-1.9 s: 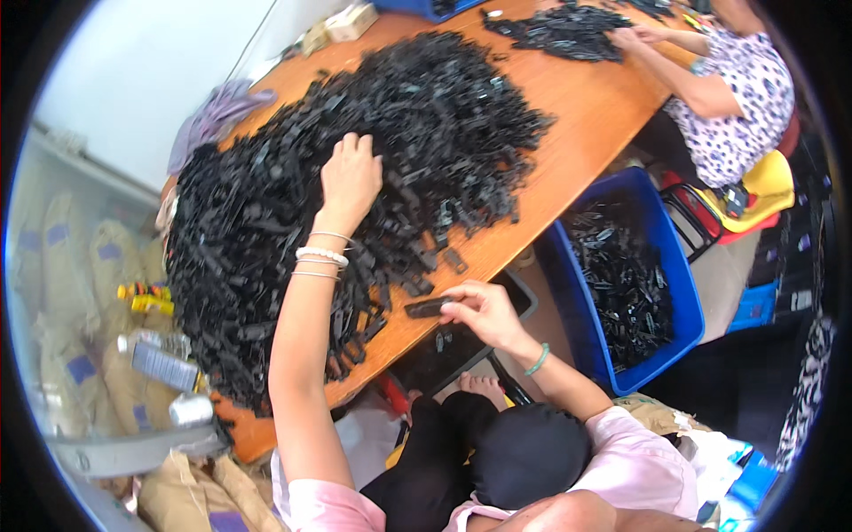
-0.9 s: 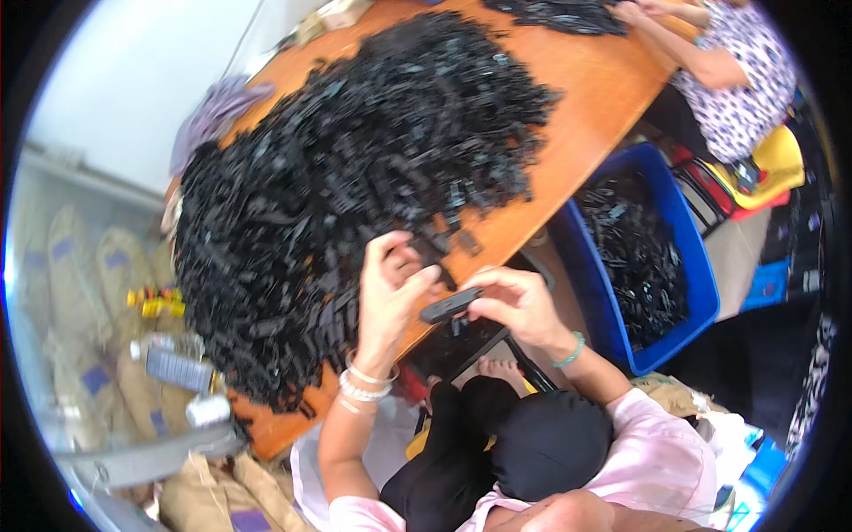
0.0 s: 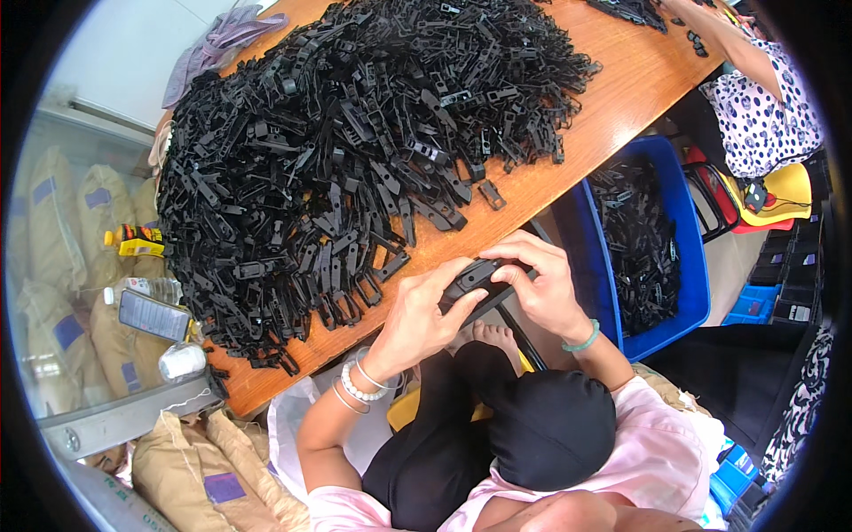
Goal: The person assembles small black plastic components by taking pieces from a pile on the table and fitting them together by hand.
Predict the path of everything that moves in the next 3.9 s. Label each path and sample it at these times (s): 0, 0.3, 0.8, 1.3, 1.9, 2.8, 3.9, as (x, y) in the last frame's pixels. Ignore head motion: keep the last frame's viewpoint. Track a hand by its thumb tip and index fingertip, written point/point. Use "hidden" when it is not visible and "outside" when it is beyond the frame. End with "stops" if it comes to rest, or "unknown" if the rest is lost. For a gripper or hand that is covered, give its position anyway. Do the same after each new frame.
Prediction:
black plastic clip assembly: (477, 279) (483, 321) hidden hidden hidden hidden hidden
black plastic clip lever: (471, 273) (483, 318) hidden hidden hidden hidden hidden
black plastic clip frame: (491, 194) (491, 194) (498, 201) (511, 219) (491, 217) (494, 218) (477, 227)
black plastic clip lever: hidden hidden hidden hidden hidden (339, 245) (476, 224)
left hand: (480, 296)/(470, 262) (455, 272)/(450, 265) (369, 122)/(356, 122) (363, 151)/(363, 142) (381, 186)/(367, 189) (344, 252)/(330, 245) (404, 185)/(404, 161)
right hand: (498, 274)/(486, 248) (499, 307)/(493, 299) (497, 205)/(504, 188) (492, 224)/(508, 212) (490, 224)/(494, 216) (494, 224)/(496, 215) (491, 236)/(486, 225)

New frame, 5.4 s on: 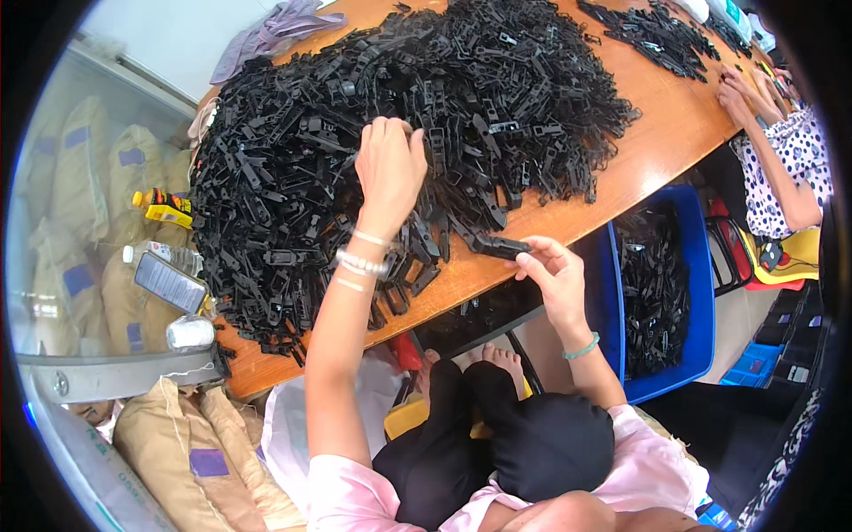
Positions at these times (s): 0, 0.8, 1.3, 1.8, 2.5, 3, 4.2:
black plastic clip frame: (502, 249) (494, 278) (492, 304) hidden hidden hidden hidden
black plastic clip lever: (502, 246) (494, 275) (490, 301) hidden hidden hidden hidden
black plastic clip lever: hidden (481, 262) (485, 294) hidden hidden hidden hidden
small black plastic insert: hidden hidden hidden hidden (498, 274) (520, 275) (488, 353)
black plastic clip frame: hidden hidden hidden hidden (432, 269) (415, 317) hidden
left hand: (424, 134)/(410, 131) (454, 286)/(476, 249) (486, 316)/(479, 281) (431, 240)/(429, 235) (445, 289)/(439, 261) (425, 325)/(433, 336) (464, 377)/(460, 371)
right hand: (520, 254)/(518, 240) (514, 279)/(514, 253) (508, 298)/(500, 274) (523, 262)/(518, 256) (512, 286)/(513, 277) (524, 283)/(516, 284) (494, 352)/(492, 350)

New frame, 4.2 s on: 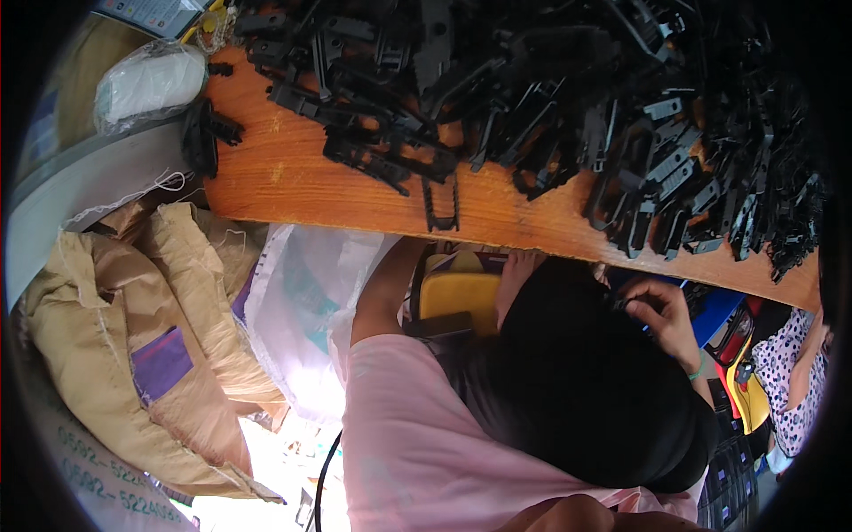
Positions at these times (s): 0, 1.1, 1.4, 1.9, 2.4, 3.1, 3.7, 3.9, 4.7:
small black plastic insert: (618, 301) (644, 320) (658, 317) (659, 308) (674, 286) (624, 308) (642, 311) (646, 295) (682, 297)
black plastic clip frame: hidden hidden hidden hidden hidden hidden hidden (550, 168) (680, 296)
left hand: (504, 250)/(500, 238) (458, 191)/(445, 187) (493, 178)/(482, 172) (493, 213)/(485, 205) (472, 260)/(466, 249) unknown
right hand: (626, 306)/(624, 300) (648, 320)/(645, 318) (667, 316)/(663, 317) (670, 293)/(660, 295) (679, 288)/(671, 286) (625, 314)/(624, 307) (649, 319)/(649, 318) (651, 306)/(652, 303) (679, 318)/(695, 314)

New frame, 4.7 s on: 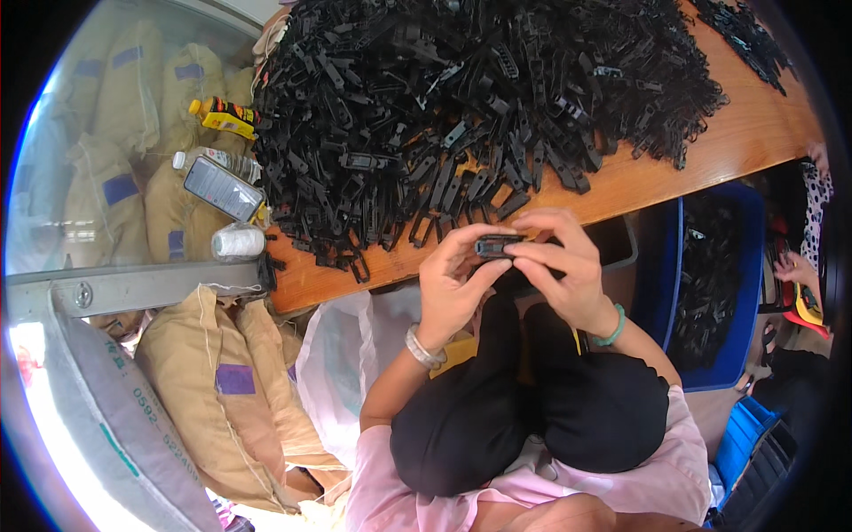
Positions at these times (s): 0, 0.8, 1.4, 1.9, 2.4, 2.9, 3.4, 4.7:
small black plastic insert: (501, 246) (529, 237) (532, 234) (525, 232) (513, 255) (531, 223) (533, 221) (556, 276)
black plastic clip frame: (495, 246) (526, 235) (530, 232) (520, 231) (511, 255) (530, 223) (531, 219) (553, 275)
black plastic clip lever: hidden hidden (500, 232) (510, 226) (509, 251) (529, 220) (531, 216) (553, 274)
left hand: (502, 261)/(493, 224) (458, 188)/(451, 190) (497, 240)/(508, 232) (526, 242)/(523, 236) (445, 113)/(448, 106) (500, 60)/(508, 56) (495, 61)/(506, 44) (535, 273)/(530, 245)
right hand: (521, 262)/(517, 248) (540, 247)/(537, 241) (552, 222)/(542, 229) (541, 245)/(545, 241) (532, 256)/(529, 242) (544, 229)/(546, 218) (546, 225)/(545, 214) (571, 281)/(568, 268)

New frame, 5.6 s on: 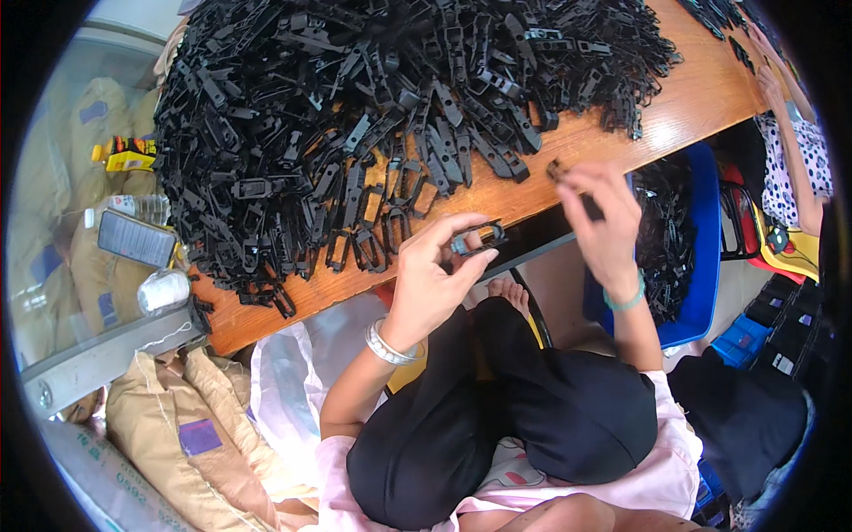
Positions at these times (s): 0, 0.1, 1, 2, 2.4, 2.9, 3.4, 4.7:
black plastic clip frame: (477, 239) (482, 242) (556, 198) (507, 224) (520, 221) (493, 208) (491, 206) (507, 258)
small black plastic insert: (559, 173) (502, 238) (558, 197) (511, 225) (523, 221) (496, 208) (495, 206) (510, 258)
black plastic clip lever: (503, 158) (503, 158) (514, 164) (493, 211) (517, 216) (492, 205) (491, 203) (506, 257)
left hand: (485, 257)/(481, 220) (489, 259)/(486, 221) (495, 184)/(510, 154) (510, 226)/(507, 213) (521, 230)/(514, 220) (402, 63)/(404, 55) (399, 79)/(410, 73) (494, 277)/(490, 206)
right hand: (560, 195)/(566, 185) (525, 239)/(528, 226) (574, 202)/(561, 198) (528, 232)/(525, 222) (540, 226)/(533, 198) (516, 211)/(511, 194) (515, 207)/(508, 191) (525, 262)/(522, 236)

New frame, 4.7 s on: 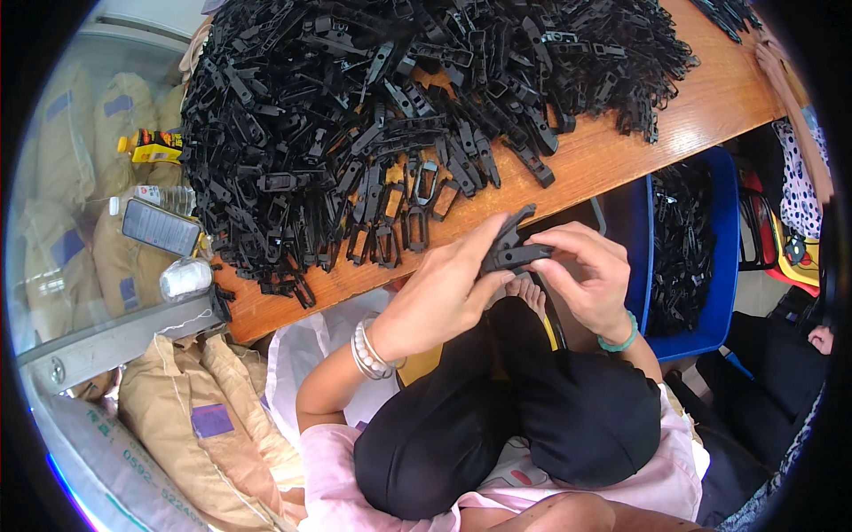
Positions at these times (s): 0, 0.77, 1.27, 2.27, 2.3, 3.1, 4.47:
black plastic clip frame: (426, 182) (428, 178) (427, 185) (426, 175) (423, 175) (510, 228) (518, 211)
small black plastic insert: hidden hidden hidden (593, 133) (595, 133) (521, 227) (521, 212)
left hand: (507, 274)/(505, 205) (469, 222)/(460, 213) (426, 197)/(419, 193) (426, 184)/(420, 150) (429, 184)/(421, 151) (515, 248)/(516, 209) (469, 183)/(458, 188)
right hand: (538, 260)/(535, 234) (543, 246)/(538, 233) (592, 117)/(597, 109) (593, 139)/(601, 120) (596, 141)/(604, 121) (533, 249)/(527, 229) (531, 225)/(535, 212)

